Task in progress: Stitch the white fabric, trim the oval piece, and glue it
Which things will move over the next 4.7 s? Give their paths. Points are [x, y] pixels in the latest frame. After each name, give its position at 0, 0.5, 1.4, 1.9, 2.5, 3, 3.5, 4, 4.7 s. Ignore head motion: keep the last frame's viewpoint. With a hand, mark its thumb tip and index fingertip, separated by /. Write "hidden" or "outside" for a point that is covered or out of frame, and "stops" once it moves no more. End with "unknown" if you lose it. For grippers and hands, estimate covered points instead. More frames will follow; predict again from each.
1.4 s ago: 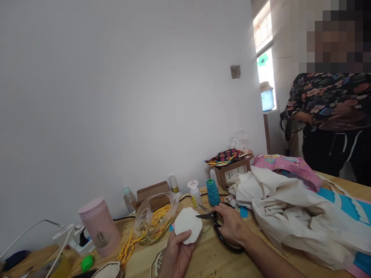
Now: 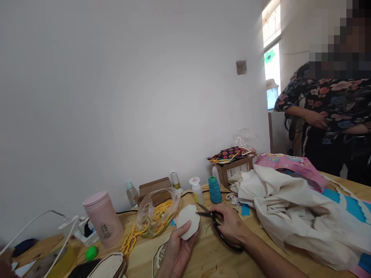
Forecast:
white oval fabric piece: [188, 222] [193, 221] [191, 221] [188, 222] [189, 222] [188, 223] [188, 223] [197, 225] [190, 222]
black-handled scissors: [216, 222] [216, 218] [219, 217] [217, 218] [216, 217] [216, 222] [222, 212] [220, 216] [221, 216]
left hand: [192, 223]/[187, 212] [198, 219]/[191, 207] [196, 219]/[188, 208] [193, 220]/[188, 210] [192, 220]/[186, 208] [192, 219]/[186, 209] [193, 220]/[187, 208] [202, 224]/[196, 209] [193, 223]/[189, 210]
right hand: [218, 222]/[211, 215] [209, 219]/[203, 209] [214, 215]/[211, 209] [216, 218]/[214, 213] [215, 217]/[212, 211] [219, 221]/[213, 214] [220, 212]/[215, 206] [209, 215]/[204, 207] [211, 214]/[207, 211]

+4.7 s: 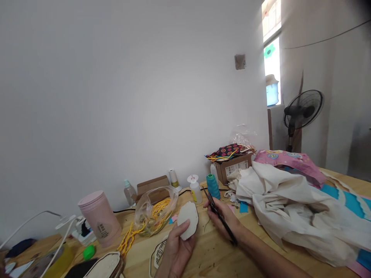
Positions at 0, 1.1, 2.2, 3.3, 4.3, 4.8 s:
white oval fabric piece: [188, 220] [198, 225] [187, 218] [186, 217] [195, 225] [197, 222]
left hand: [191, 221]/[186, 208] [201, 223]/[199, 216] [190, 217]/[184, 208] [191, 217]/[185, 207] [199, 226]/[194, 213] [195, 216]/[194, 213]
right hand: [208, 212]/[205, 209] [203, 214]/[204, 208] [215, 216]/[211, 210] [214, 217]/[210, 209] [210, 210]/[208, 202] [205, 218]/[202, 211]

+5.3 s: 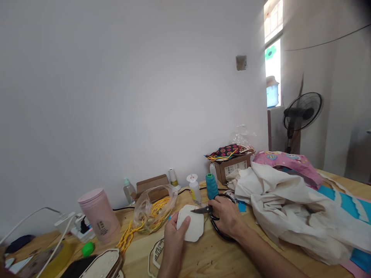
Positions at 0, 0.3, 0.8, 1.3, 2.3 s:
white oval fabric piece: [191, 223] [194, 230] [193, 230] [193, 231] [182, 226]
black-handled scissors: [212, 214] [220, 207] [213, 215] [215, 208] [221, 203]
left hand: [191, 215]/[189, 210] [194, 220]/[195, 216] [196, 219]/[196, 216] [195, 221]/[194, 216] [180, 210]/[181, 212]
right hand: [215, 214]/[208, 208] [221, 208]/[214, 200] [217, 216]/[208, 208] [219, 210]/[212, 201] [223, 204]/[215, 195]

